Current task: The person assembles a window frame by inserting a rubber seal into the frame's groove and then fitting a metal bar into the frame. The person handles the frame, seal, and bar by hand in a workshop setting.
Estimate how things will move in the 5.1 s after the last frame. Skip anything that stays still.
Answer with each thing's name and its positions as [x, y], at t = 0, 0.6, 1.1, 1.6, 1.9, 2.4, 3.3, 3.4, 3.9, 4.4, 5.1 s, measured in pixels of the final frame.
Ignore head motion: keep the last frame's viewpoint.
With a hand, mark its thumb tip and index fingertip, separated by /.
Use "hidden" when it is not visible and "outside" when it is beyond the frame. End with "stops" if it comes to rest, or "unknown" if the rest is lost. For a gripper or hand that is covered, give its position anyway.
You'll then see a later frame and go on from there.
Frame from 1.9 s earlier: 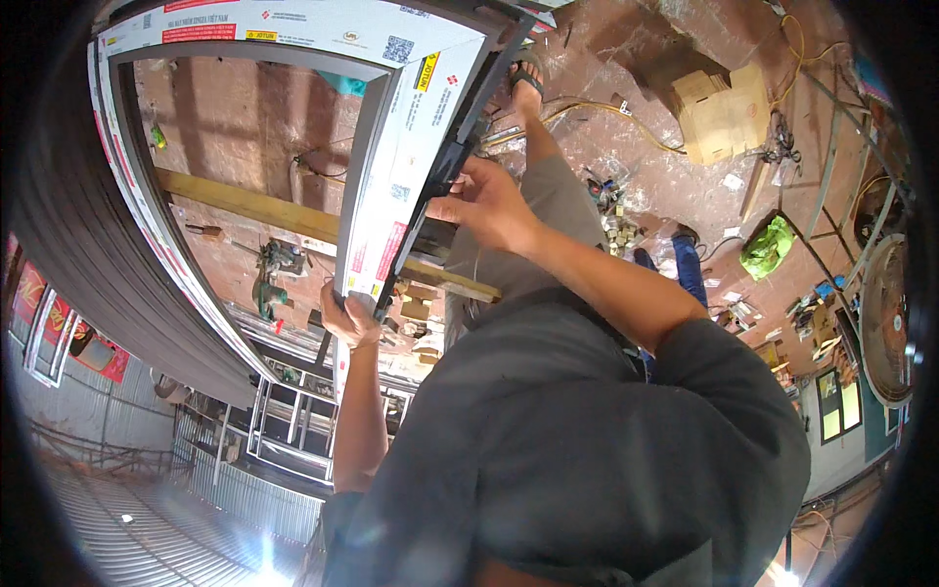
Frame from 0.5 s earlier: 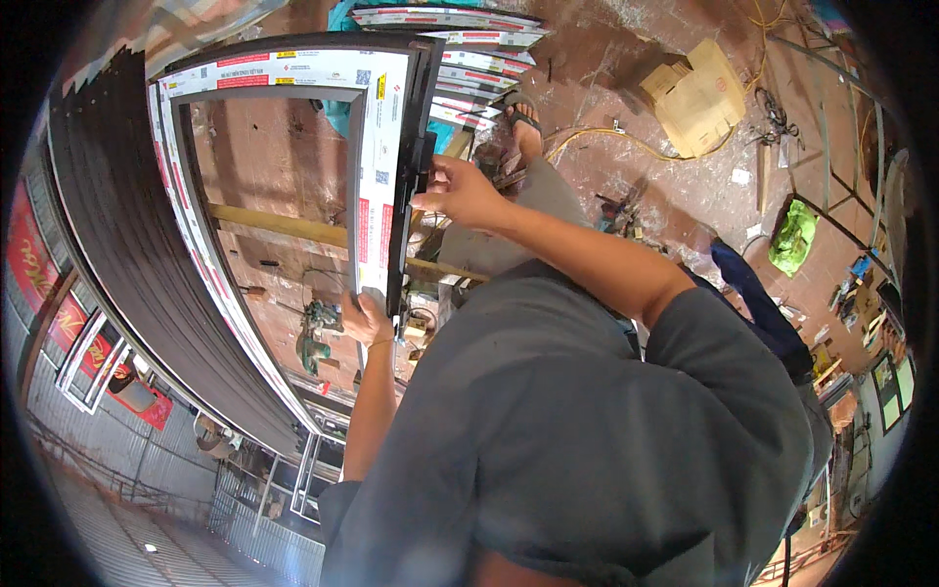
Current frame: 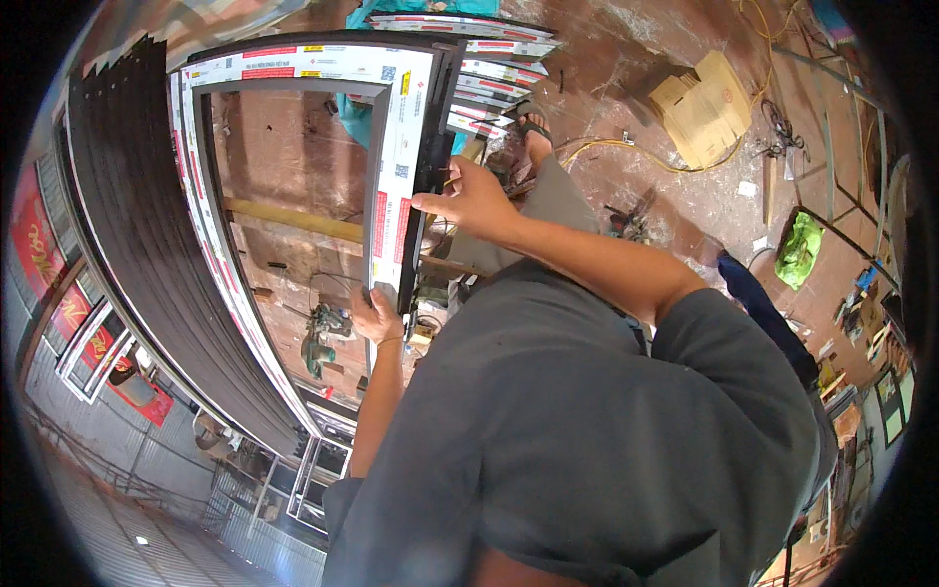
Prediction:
black hinge: [440, 156] [450, 171] [451, 173] [449, 160] stops
right hand: [416, 202]/[428, 176] [458, 192]/[448, 175] [457, 201]/[463, 196] [444, 183]/[444, 167] [435, 183]/[436, 168] [437, 190]/[434, 176] [428, 188]/[433, 179] [426, 192]/[432, 179] [413, 205]/[430, 185] [426, 206]/[428, 179] [414, 206]/[434, 185]

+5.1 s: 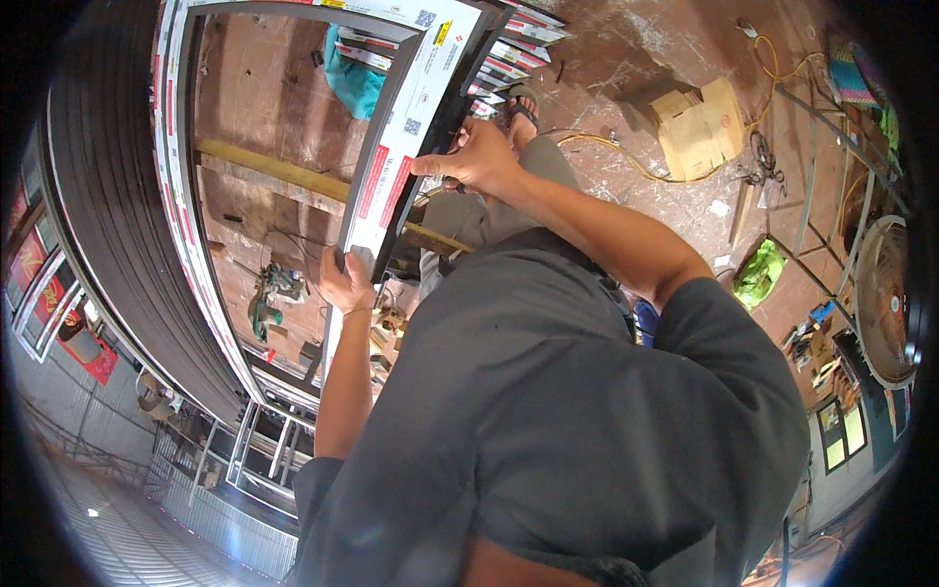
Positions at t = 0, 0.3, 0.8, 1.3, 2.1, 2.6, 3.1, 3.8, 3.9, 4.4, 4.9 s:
aluminium window frame with white protective film: [387, 175] [384, 174] [384, 172] [392, 167] [370, 223] [369, 226] [366, 225] [366, 225] [366, 226] [364, 228] [366, 240]
left hand: [352, 250]/[337, 247] [351, 250]/[335, 247] [352, 250]/[332, 242] [417, 191]/[352, 166] [449, 143]/[373, 125] [441, 148]/[374, 123] [440, 146]/[375, 123] [439, 146]/[374, 122] [440, 147]/[376, 122] [439, 146]/[376, 123] [442, 138]/[380, 115]
right hand: [411, 169]/[431, 151] [412, 170]/[433, 156] [413, 170]/[427, 151] [443, 144]/[446, 143] [459, 127]/[467, 135] [454, 129]/[460, 131] [455, 131]/[459, 131] [453, 137]/[462, 138] [453, 138]/[461, 137] [453, 138]/[456, 130] [487, 161]/[497, 138]

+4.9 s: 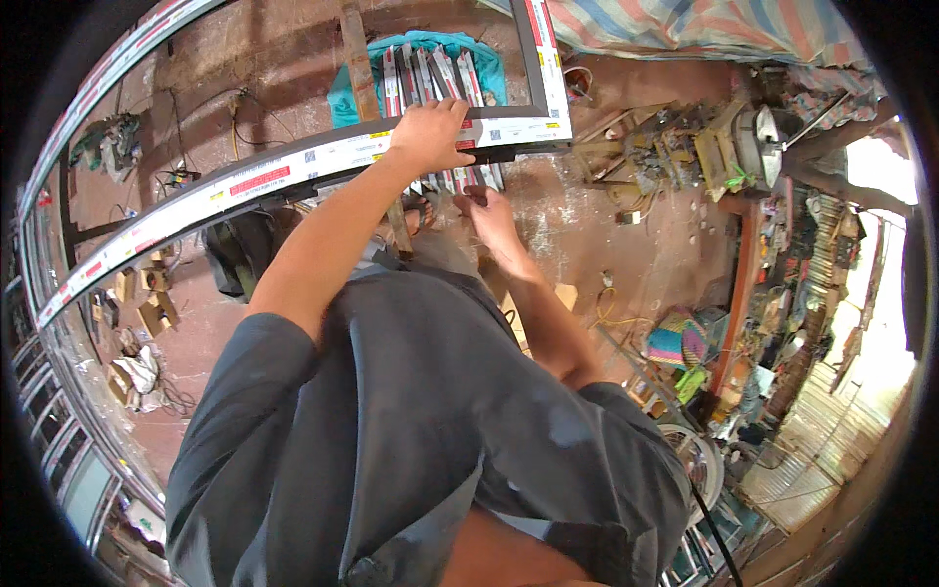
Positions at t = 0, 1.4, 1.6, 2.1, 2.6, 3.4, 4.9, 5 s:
aluminium window frame with white protective film: [330, 156] [393, 140] [382, 137] [329, 101] [338, 83] [382, 158] [337, 136] [340, 136]
left hand: [466, 158]/[457, 110] [367, 170]/[364, 116] [363, 172]/[362, 116] [324, 195]/[318, 136] [352, 206]/[338, 139] [384, 179]/[369, 123] [417, 329]/[402, 330] [422, 339]/[410, 342]
right hand: [456, 198]/[465, 194] [527, 189]/[540, 173] [503, 265]/[509, 244] [495, 264]/[495, 254] [501, 255]/[501, 249] [514, 228]/[513, 214] [477, 141]/[464, 90] [479, 140]/[466, 88]

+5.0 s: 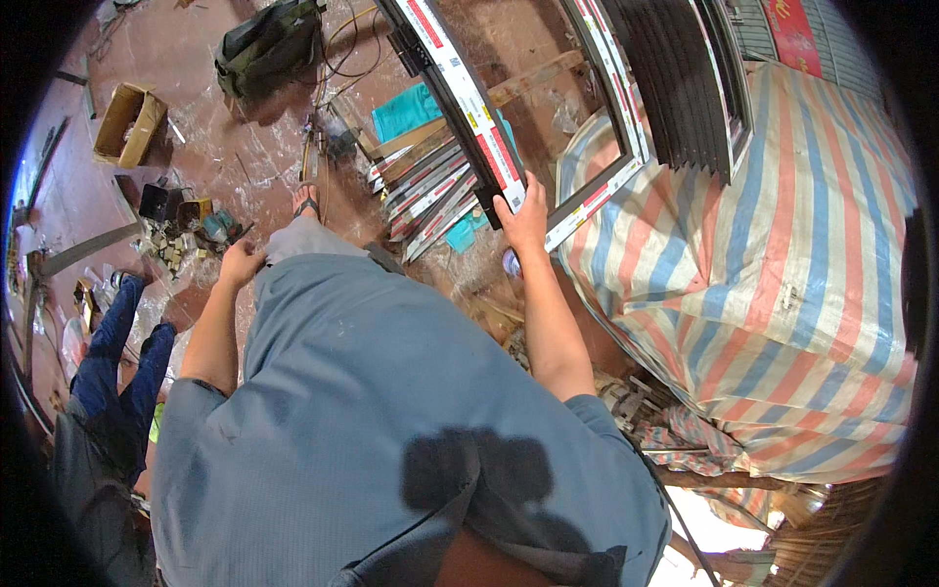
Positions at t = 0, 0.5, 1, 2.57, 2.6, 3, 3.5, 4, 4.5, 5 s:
aluminium window frame with white protective film: [458, 88] [464, 87] [463, 84] [461, 87] [461, 85] [462, 83] [466, 90] [466, 107] [443, 86] [445, 78]
small hex key: [246, 230] [242, 228] [247, 227] [244, 236] [244, 234] [244, 231] [236, 227] [228, 224] hidden hidden
left hand: [264, 255]/[252, 247] [242, 248]/[231, 244] [263, 247]/[250, 240] [259, 260]/[246, 251] [260, 259]/[246, 250] [260, 253]/[247, 245] [259, 253]/[248, 246] [229, 227]/[220, 221] [224, 230]/[216, 224] [248, 285]/[243, 273]

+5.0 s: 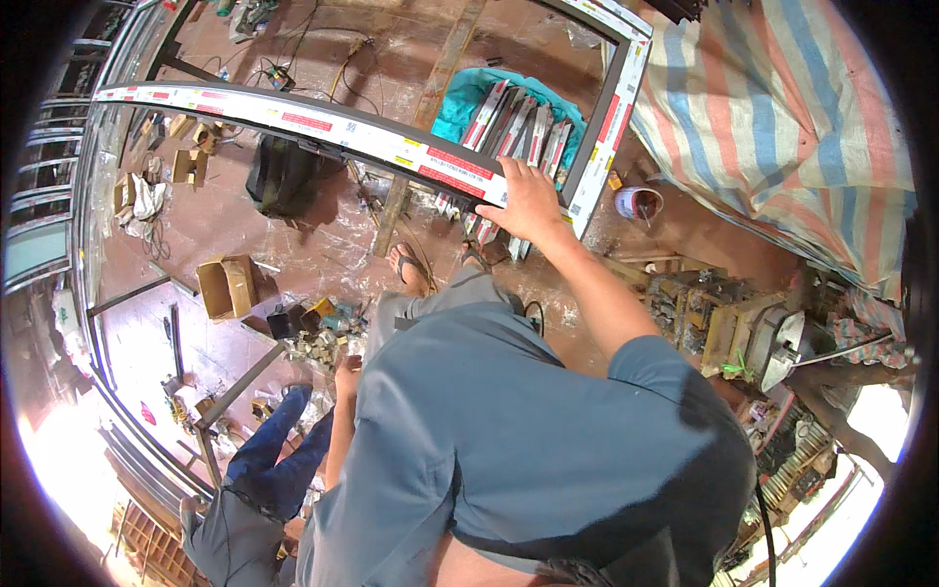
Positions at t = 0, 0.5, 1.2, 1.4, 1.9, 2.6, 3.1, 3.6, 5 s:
aluminium window frame with white protective film: [367, 136] [365, 137] [373, 139] [365, 141] [370, 140] [339, 131] [260, 105] [268, 103] [259, 107]
left hand: [364, 363]/[358, 355] [367, 358]/[359, 352] [370, 360]/[361, 354] [371, 362]/[362, 358] [372, 360]/[364, 355] [364, 344]/[361, 343] [312, 328]/[312, 328] [263, 309]/[265, 310] [287, 305]/[288, 306]
right hand: [483, 209]/[504, 161] [481, 209]/[502, 159] [489, 222]/[500, 154] [479, 216]/[499, 156] [482, 209]/[503, 156] [416, 196]/[440, 125] [318, 151]/[350, 89] stops

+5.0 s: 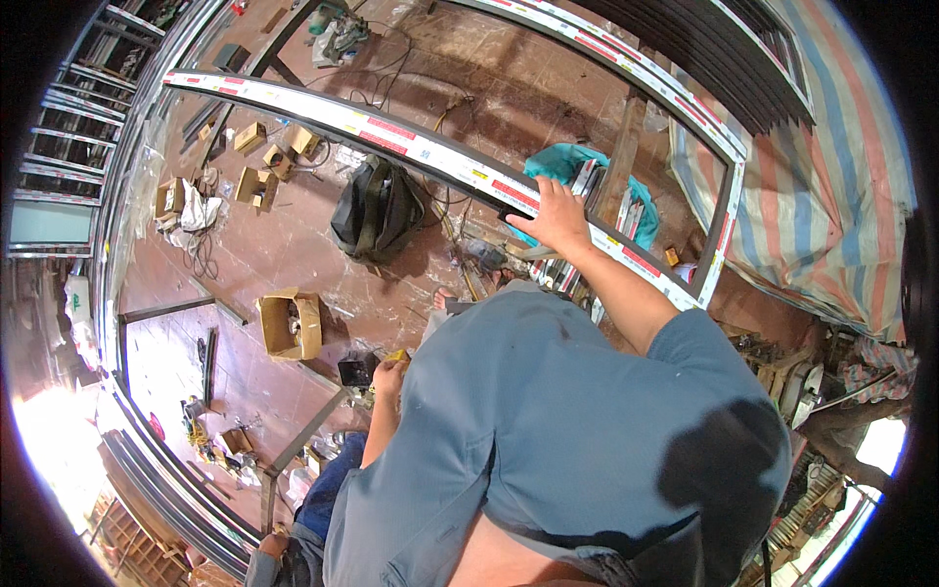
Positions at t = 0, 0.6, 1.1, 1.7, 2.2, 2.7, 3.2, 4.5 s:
black hinge: [512, 216] [512, 216] [512, 216] [512, 216] [512, 216] [512, 216] [527, 226] [528, 226]
left hand: [402, 359]/[399, 360] [406, 353]/[399, 354] [405, 355]/[398, 356] [404, 356]/[397, 357] [406, 355]/[402, 357] [485, 226]/[485, 221] [500, 210]/[506, 214] [508, 209]/[507, 225]
right hand: [512, 219]/[543, 177] [513, 220]/[542, 178] [513, 216]/[543, 179] [516, 228]/[540, 177] [521, 226]/[535, 175] [535, 186]/[536, 178] [526, 190]/[531, 181] [523, 192]/[530, 180]

